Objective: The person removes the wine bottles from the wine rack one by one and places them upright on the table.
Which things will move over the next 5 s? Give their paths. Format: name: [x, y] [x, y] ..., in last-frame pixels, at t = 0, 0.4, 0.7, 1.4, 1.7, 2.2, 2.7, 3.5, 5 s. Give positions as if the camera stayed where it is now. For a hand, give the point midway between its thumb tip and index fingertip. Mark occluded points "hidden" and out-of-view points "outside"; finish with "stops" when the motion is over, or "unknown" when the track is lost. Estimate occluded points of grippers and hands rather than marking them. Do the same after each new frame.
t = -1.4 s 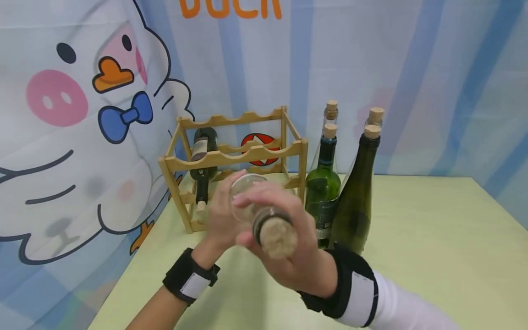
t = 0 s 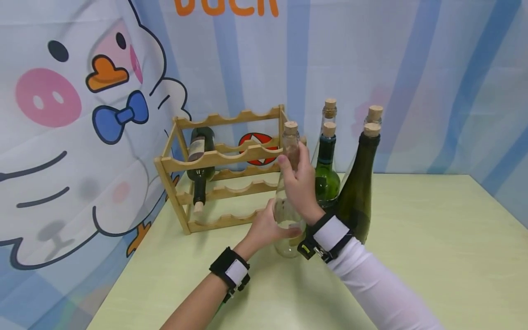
dark green wine bottle with white label: [200, 161] [200, 161] [200, 161] [200, 161] [200, 161] [200, 161] [199, 159] [201, 167] [228, 233]
left hand: [289, 210] [278, 206] [230, 166] [189, 160] [188, 160] [187, 160] [186, 160] [186, 160] [227, 221]
right hand: [282, 151] [282, 152] [283, 152] [283, 153] [282, 149] [211, 187] [199, 192] [198, 201] [229, 232]

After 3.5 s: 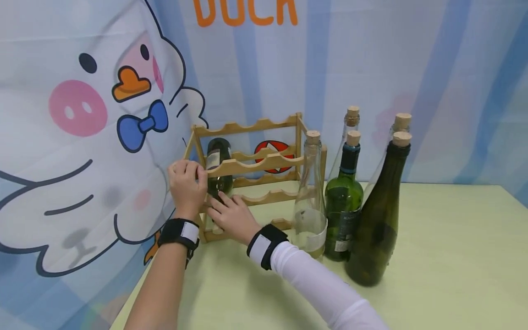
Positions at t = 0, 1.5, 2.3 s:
dark green wine bottle with white label: [219, 174] [251, 245] [348, 244]
left hand: [203, 168] [246, 230] [337, 237]
right hand: [215, 209] [252, 244] [340, 184]

